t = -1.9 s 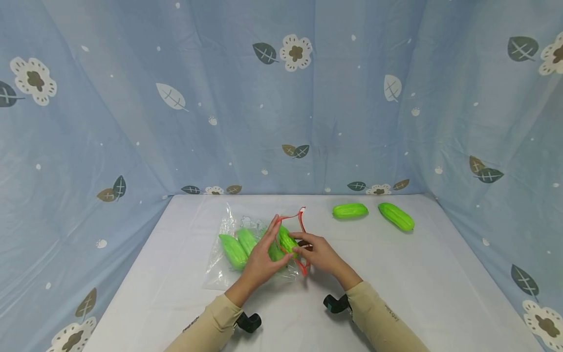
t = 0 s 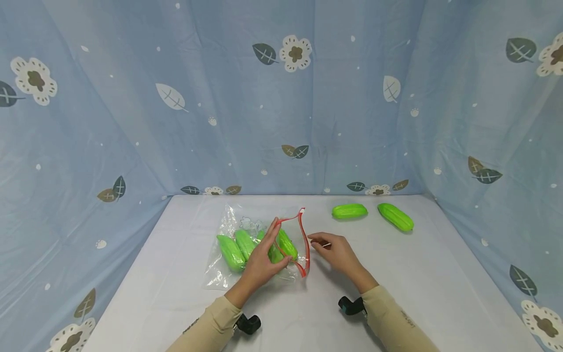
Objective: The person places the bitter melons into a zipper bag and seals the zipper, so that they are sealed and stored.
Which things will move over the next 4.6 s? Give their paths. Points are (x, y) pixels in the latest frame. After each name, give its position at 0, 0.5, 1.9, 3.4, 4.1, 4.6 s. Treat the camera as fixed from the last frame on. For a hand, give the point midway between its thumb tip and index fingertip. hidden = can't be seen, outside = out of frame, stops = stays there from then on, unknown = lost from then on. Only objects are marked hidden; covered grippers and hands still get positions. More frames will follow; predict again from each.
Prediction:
green bitter melon: (349, 211) (349, 211) (348, 211) (345, 223) (341, 237) (338, 245)
right hand: (308, 243) (321, 238) (350, 215) (343, 225) (340, 241) (337, 251)

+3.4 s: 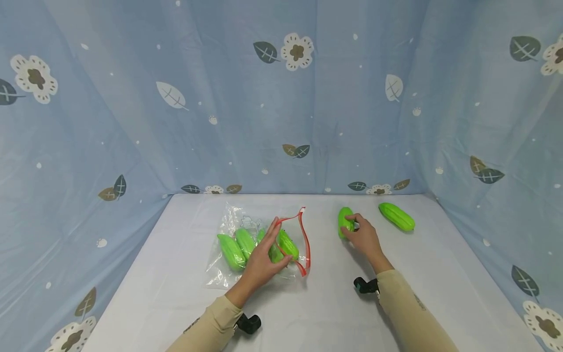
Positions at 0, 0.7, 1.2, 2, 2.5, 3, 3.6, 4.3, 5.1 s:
green bitter melon: (346, 223) (342, 237) (339, 245) (338, 247) (338, 247) (338, 247) (333, 248) (326, 249) (316, 250)
right hand: (344, 224) (341, 241) (338, 251) (337, 254) (337, 253) (336, 253) (333, 255) (328, 258) (320, 259)

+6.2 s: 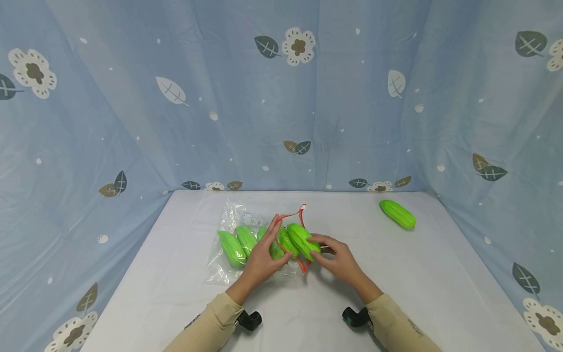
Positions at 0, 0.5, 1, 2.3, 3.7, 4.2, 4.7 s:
green bitter melon: (304, 242) (302, 239) (295, 236) (287, 232) (281, 226) stops
right hand: (307, 250) (304, 246) (298, 243) (290, 236) (290, 232) (296, 235) (306, 240)

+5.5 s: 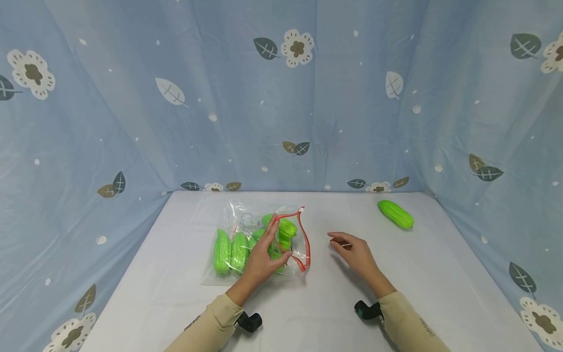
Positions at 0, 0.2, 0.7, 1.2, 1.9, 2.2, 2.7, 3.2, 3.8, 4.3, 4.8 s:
green bitter melon: (396, 214) (396, 214) (396, 214) (396, 214) (396, 214) (396, 214) (395, 213) (395, 214) (394, 215) (387, 221) (376, 227)
right hand: (329, 241) (335, 240) (349, 238) (362, 235) (383, 226) (393, 224) (402, 218) (407, 217) (403, 219) (395, 225) (384, 233)

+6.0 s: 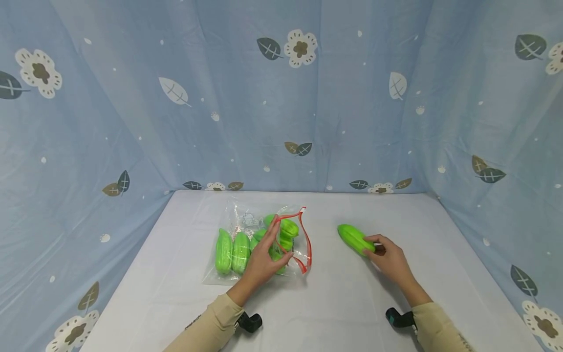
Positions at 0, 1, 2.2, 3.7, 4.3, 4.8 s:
green bitter melon: (356, 240) (339, 249) (333, 247) (302, 243) (296, 245) (293, 244)
right hand: (365, 248) (347, 258) (342, 257) (309, 252) (302, 250) (301, 248)

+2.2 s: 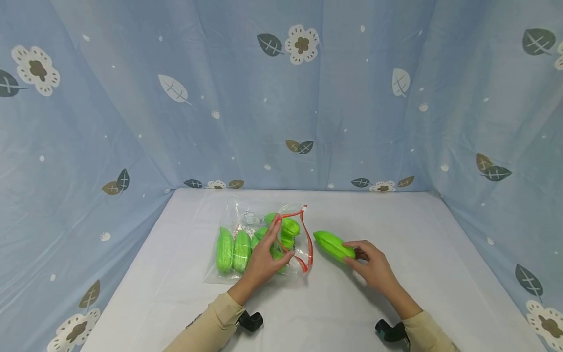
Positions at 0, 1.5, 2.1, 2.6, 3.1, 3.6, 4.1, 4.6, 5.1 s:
green bitter melon: (334, 246) (303, 242) (297, 244) (294, 243) (290, 241) (287, 240) (286, 239) (284, 241) (283, 244)
right hand: (344, 256) (310, 252) (303, 249) (302, 247) (298, 244) (296, 242) (295, 243) (291, 243) (291, 247)

